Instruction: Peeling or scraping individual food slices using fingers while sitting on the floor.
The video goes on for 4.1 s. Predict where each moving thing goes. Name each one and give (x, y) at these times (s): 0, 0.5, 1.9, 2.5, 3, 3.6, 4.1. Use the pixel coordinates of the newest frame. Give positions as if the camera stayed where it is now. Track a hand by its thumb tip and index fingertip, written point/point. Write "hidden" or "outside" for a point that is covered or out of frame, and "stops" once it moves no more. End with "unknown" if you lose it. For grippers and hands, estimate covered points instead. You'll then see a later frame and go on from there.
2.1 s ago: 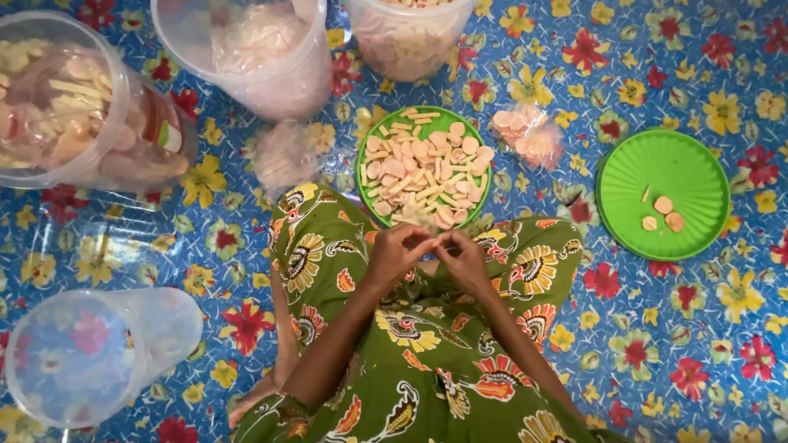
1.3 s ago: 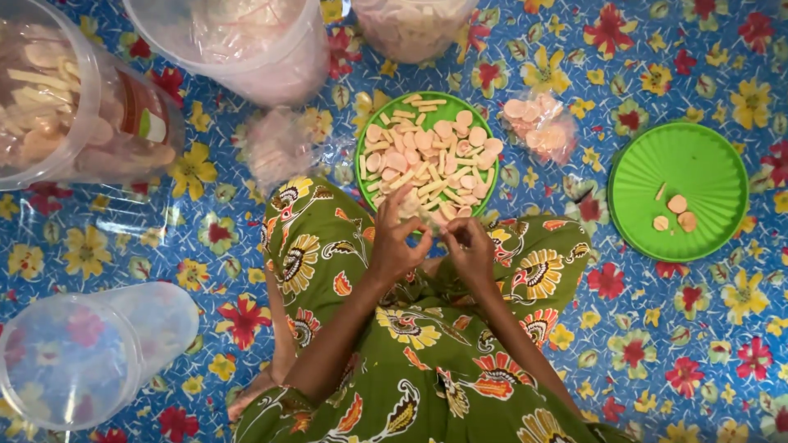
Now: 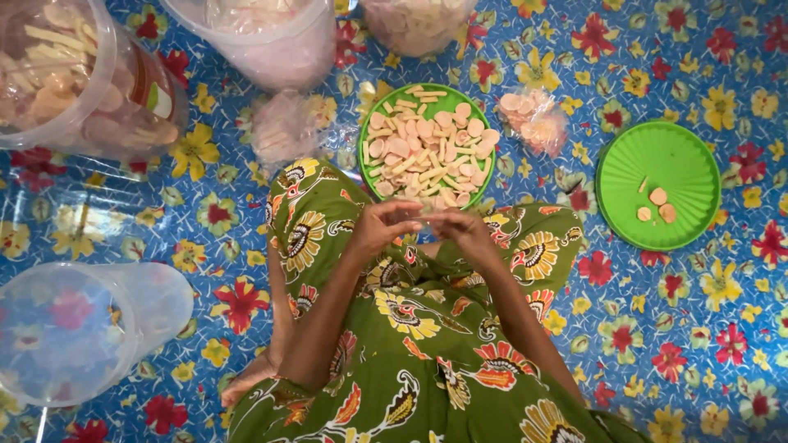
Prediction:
small clear plastic bag: (425, 214) (415, 188) (408, 176) (417, 190) (417, 195) (410, 192) (414, 185)
left hand: (415, 235)/(414, 210) (399, 191)/(394, 181) (394, 179)/(388, 169) (401, 192)/(397, 177) (412, 203)/(408, 183) (411, 198)/(404, 174) (415, 195)/(411, 171)
right hand: (438, 229)/(428, 219) (447, 209)/(445, 198) (427, 173)/(430, 162) (435, 187)/(436, 176) (427, 197)/(432, 187) (417, 198)/(420, 188) (419, 188)/(424, 187)

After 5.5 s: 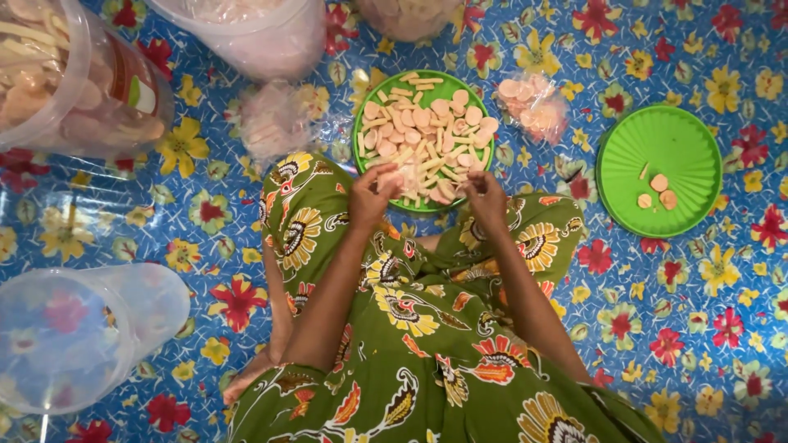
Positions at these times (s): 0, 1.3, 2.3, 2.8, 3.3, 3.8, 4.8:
left hand: (397, 183)/(392, 164) (403, 171)/(395, 146) (413, 182)/(404, 158) (402, 184)/(393, 163) (416, 187)/(406, 159) (411, 182)/(402, 156) (413, 182)/(397, 150)
right hand: (463, 186)/(468, 175) (444, 159)/(448, 151) (431, 177)/(434, 170) (434, 184)/(437, 177) (432, 178)/(436, 173) (422, 176)/(427, 171) (423, 182)/(437, 163)

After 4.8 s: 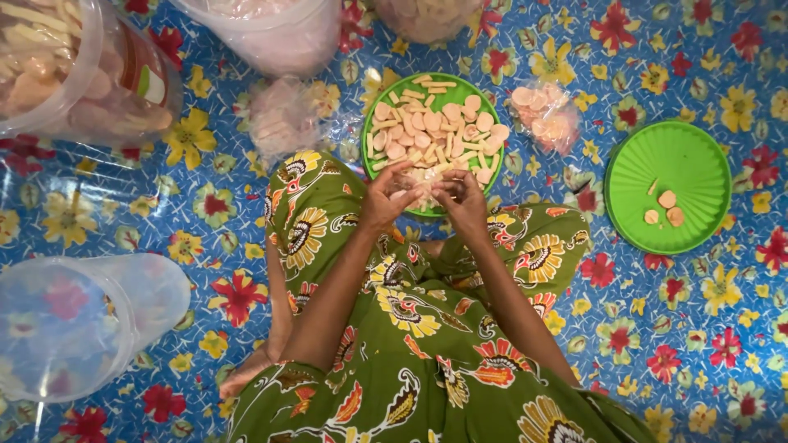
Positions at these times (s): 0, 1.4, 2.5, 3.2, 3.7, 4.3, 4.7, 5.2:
small clear plastic bag: (426, 186) (418, 206) (547, 112) stops
small clear plastic bag: hidden hidden hidden hidden hidden (290, 119) (377, 146) (429, 184)
left hand: (422, 192)/(408, 159) (420, 200)/(417, 195) (411, 178)/(411, 165) (384, 180)/(388, 168) (320, 142)/(308, 128) (288, 121)/(287, 118) (356, 134)/(357, 136) (417, 172)/(417, 169)
right hand: (433, 192)/(447, 174) (429, 207)/(433, 204) (524, 149)/(533, 137) (492, 184)/(497, 175) (493, 186)/(497, 176) (492, 185)/(495, 177) (470, 181)/(469, 172) (446, 179)/(446, 178)

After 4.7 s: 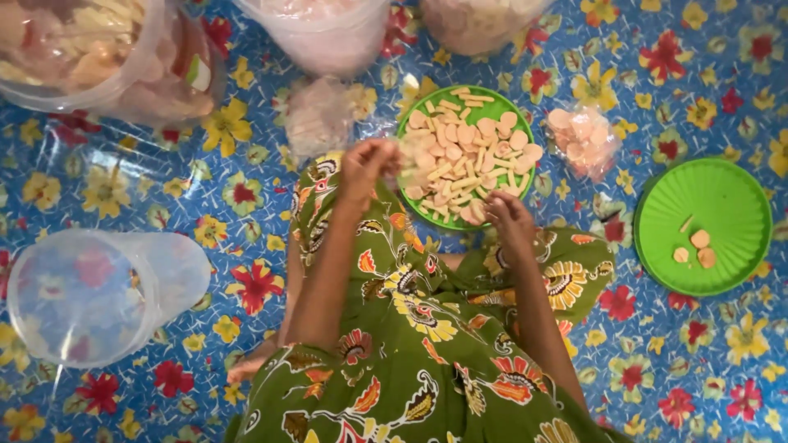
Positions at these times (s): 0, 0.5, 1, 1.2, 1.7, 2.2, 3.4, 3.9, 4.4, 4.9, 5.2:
small clear plastic bag: (408, 159) (454, 201) (456, 207) (451, 204) (458, 208) (459, 206) (455, 214) (460, 220) (463, 219) (430, 172) (430, 169)
left hand: (388, 145)/(389, 147) (444, 188)/(444, 184) (442, 195)/(441, 191) (426, 191)/(423, 185) (434, 203)/(428, 199) (444, 204)/(439, 197) (458, 213)/(454, 218) (451, 215)/(451, 200) (454, 230)/(456, 211) (421, 178)/(412, 166) (419, 175)/(412, 163)
right hand: (496, 202)/(496, 193) (472, 198)/(472, 197) (466, 213)/(469, 204) (442, 248)/(450, 227) (482, 224)/(484, 220) (471, 220)/(472, 218) (465, 227)/(455, 225) (481, 231)/(471, 233) (472, 227)/(465, 221) (476, 170)/(474, 161) (467, 154)/(465, 149)

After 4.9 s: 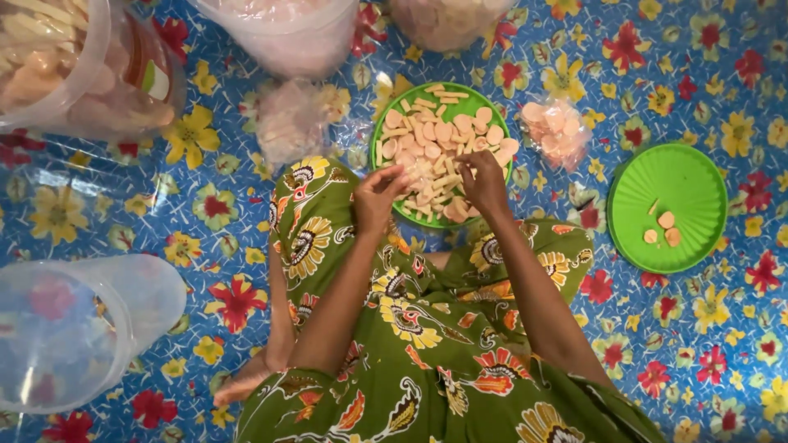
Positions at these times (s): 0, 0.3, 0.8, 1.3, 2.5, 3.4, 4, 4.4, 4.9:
small clear plastic bag: (416, 174) (415, 171) (424, 181) (445, 199) (445, 200) (405, 170) (409, 172) (433, 181) (439, 198)
left hand: (408, 181)/(398, 168) (405, 177)/(397, 165) (412, 180)/(406, 169) (429, 195)/(426, 181) (445, 211)/(441, 184) (398, 173)/(393, 159) (400, 174)/(393, 161) (423, 187)/(417, 171) (436, 209)/(430, 182)
right hand: (460, 168)/(457, 159) (450, 152)/(447, 148) (456, 171)/(456, 165) (461, 198)/(462, 195) (443, 211)/(460, 191) (422, 139)/(411, 128) (440, 139)/(439, 132) (456, 176)/(460, 167) (453, 195)/(454, 183)

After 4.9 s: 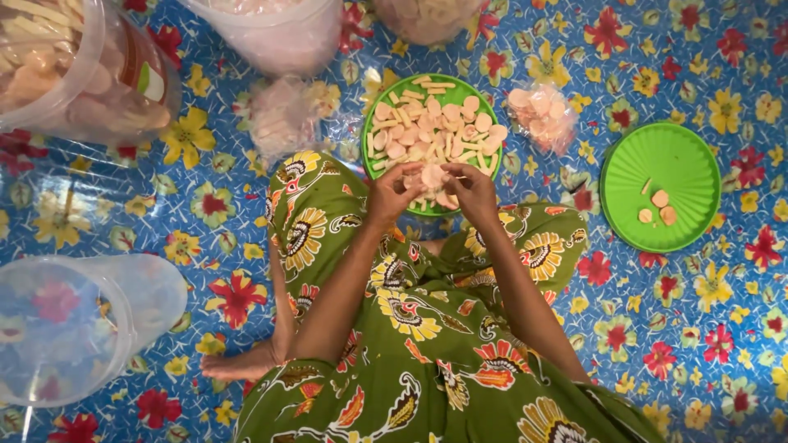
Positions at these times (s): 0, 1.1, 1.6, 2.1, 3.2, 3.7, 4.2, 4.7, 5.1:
small clear plastic bag: (431, 181) (428, 188) (432, 189) (430, 194) (436, 190) (548, 100) (538, 112) stops
left hand: (428, 191)/(421, 165) (424, 180)/(422, 163) (430, 187)/(428, 182) (434, 194)/(432, 188) (425, 178)/(426, 170) (426, 178)/(424, 168) (416, 175)/(423, 176) (353, 147)/(356, 138) (320, 142)/(311, 136)
right hand: (444, 177)/(445, 165) (445, 185)/(446, 161) (436, 193)/(439, 170) (434, 198)/(436, 196) (454, 197)/(456, 196) (563, 117)/(574, 111) (490, 183)/(491, 173) stops

